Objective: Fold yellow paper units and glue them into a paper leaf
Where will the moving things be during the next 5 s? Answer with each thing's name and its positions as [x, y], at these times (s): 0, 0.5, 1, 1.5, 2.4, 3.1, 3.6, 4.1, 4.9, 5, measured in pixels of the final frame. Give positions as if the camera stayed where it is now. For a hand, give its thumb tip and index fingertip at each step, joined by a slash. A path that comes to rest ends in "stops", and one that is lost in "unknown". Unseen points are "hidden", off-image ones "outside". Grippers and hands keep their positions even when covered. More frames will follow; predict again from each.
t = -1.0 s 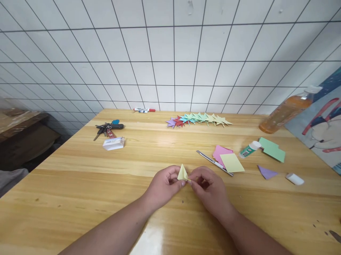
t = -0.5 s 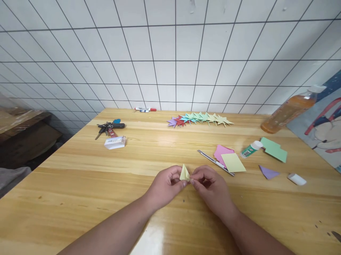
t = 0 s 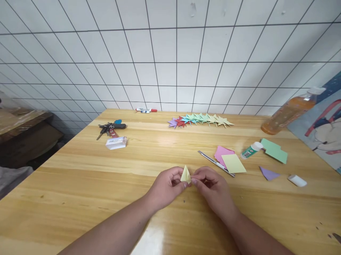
yellow folded origami leaf unit: [185, 175] [185, 174] [184, 173] [187, 176] [188, 173] [187, 172] [188, 173] [187, 174] [189, 179] [189, 183]
left hand: [190, 183]/[191, 178] [191, 183]/[191, 176] [187, 174]/[188, 168] [191, 184]/[189, 165] [191, 181]/[186, 185] [188, 180]/[184, 184] [190, 183]/[187, 185] [190, 180]/[186, 186] [192, 186]/[189, 194] [191, 188]/[189, 196]
right hand: [193, 178]/[193, 183] [190, 180]/[190, 180] [191, 180]/[188, 180] [190, 179]/[191, 181] [192, 177]/[192, 176] [191, 177]/[192, 182] [192, 176]/[193, 182] [190, 180]/[191, 179] [192, 178]/[193, 182] [194, 175]/[194, 179]

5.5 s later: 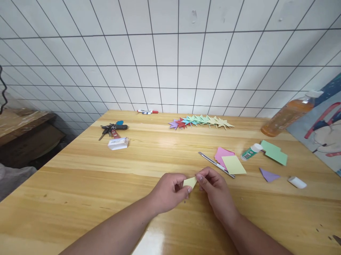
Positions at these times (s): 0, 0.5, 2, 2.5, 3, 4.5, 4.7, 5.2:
yellow folded origami leaf unit: [190, 182] [187, 173] [189, 185] [186, 183] [185, 184] [188, 176] stops
left hand: [191, 187]/[188, 195] [188, 174]/[186, 180] [187, 177]/[184, 184] [187, 176]/[186, 180] [188, 177]/[187, 179] [190, 180]/[187, 180] [190, 181]/[186, 181] [192, 184]/[184, 188]
right hand: [197, 174]/[200, 180] [204, 168]/[203, 171] [191, 179]/[187, 170] [195, 177]/[191, 187] [189, 180]/[192, 185] [191, 180]/[189, 171] [193, 180]/[190, 176] [190, 180]/[190, 173]

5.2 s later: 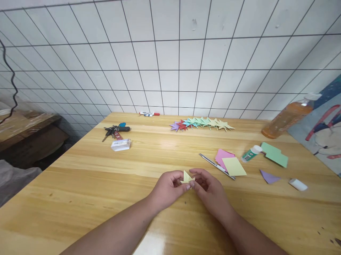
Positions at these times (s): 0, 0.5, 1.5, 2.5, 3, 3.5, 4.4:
yellow folded origami leaf unit: [187, 178] [190, 177] [186, 179] [190, 178] [189, 178] [174, 160] [169, 157]
yellow paper sheet: [234, 166] [234, 166] [234, 166] [234, 166] [234, 166] [234, 166] [230, 160]
left hand: [193, 184]/[185, 188] [191, 185]/[182, 187] [192, 181]/[189, 187] [191, 186]/[189, 167] [187, 176]/[186, 172] [174, 160]/[170, 153] [171, 164]/[175, 160]
right hand: [191, 181]/[191, 174] [192, 182]/[199, 187] [194, 178]/[190, 181] [193, 179]/[197, 187] [191, 179]/[195, 185] [209, 169]/[207, 164] [234, 168]/[231, 168]

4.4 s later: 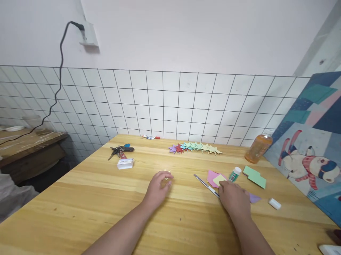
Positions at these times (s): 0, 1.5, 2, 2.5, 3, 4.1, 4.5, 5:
yellow paper sheet: [220, 180] [182, 194] stops
left hand: [169, 182]/[173, 178] [185, 196]/[186, 199] [186, 194]/[187, 199] [187, 198]/[188, 202] stops
right hand: [223, 188]/[221, 188] [187, 204]/[181, 202] [190, 199]/[186, 201] stops

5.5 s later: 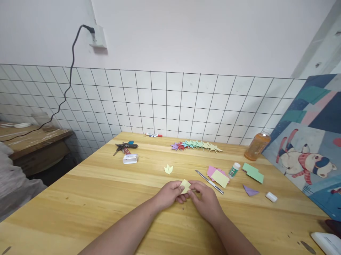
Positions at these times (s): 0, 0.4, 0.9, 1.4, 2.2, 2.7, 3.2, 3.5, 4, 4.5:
left hand: [188, 185]/[189, 193] [189, 188]/[190, 197] [186, 182]/[189, 194] [187, 185]/[188, 196] [184, 188]/[182, 200] [186, 193]/[182, 196] [186, 194]/[179, 201] [186, 191]/[181, 206] [185, 189]/[182, 201] [185, 184]/[184, 189]
right hand: [191, 190]/[188, 194] [191, 187]/[190, 192] [188, 185]/[189, 188] [191, 183]/[191, 190] [192, 183]/[191, 190] [191, 184]/[191, 190] [189, 187]/[188, 191] [190, 186]/[188, 190] [194, 181]/[193, 185] [197, 180]/[195, 183]

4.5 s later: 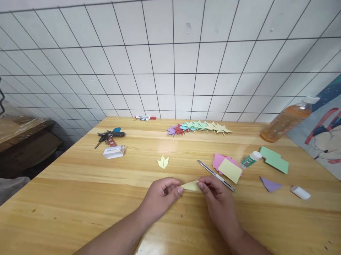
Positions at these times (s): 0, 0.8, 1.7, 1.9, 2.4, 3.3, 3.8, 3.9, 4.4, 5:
yellow paper sheet: [191, 186] [186, 195] [187, 188] [179, 178] [186, 186] [189, 182] [180, 191] [181, 190] [182, 188] [184, 185]
left hand: [184, 187]/[183, 190] [187, 199]/[179, 206] [186, 192]/[184, 201] [178, 184]/[174, 195] [186, 192]/[186, 198] [185, 190]/[185, 189] [187, 197]/[188, 199] [187, 195]/[188, 198] [184, 192]/[186, 195] [183, 188]/[181, 198]
right hand: [200, 182]/[197, 185] [193, 189]/[191, 196] [191, 191]/[196, 196] [206, 176]/[209, 184] [193, 187]/[196, 195] [192, 187]/[198, 195] [187, 196]/[192, 203] [187, 195]/[190, 202] [189, 193]/[186, 181] [193, 187]/[191, 183]

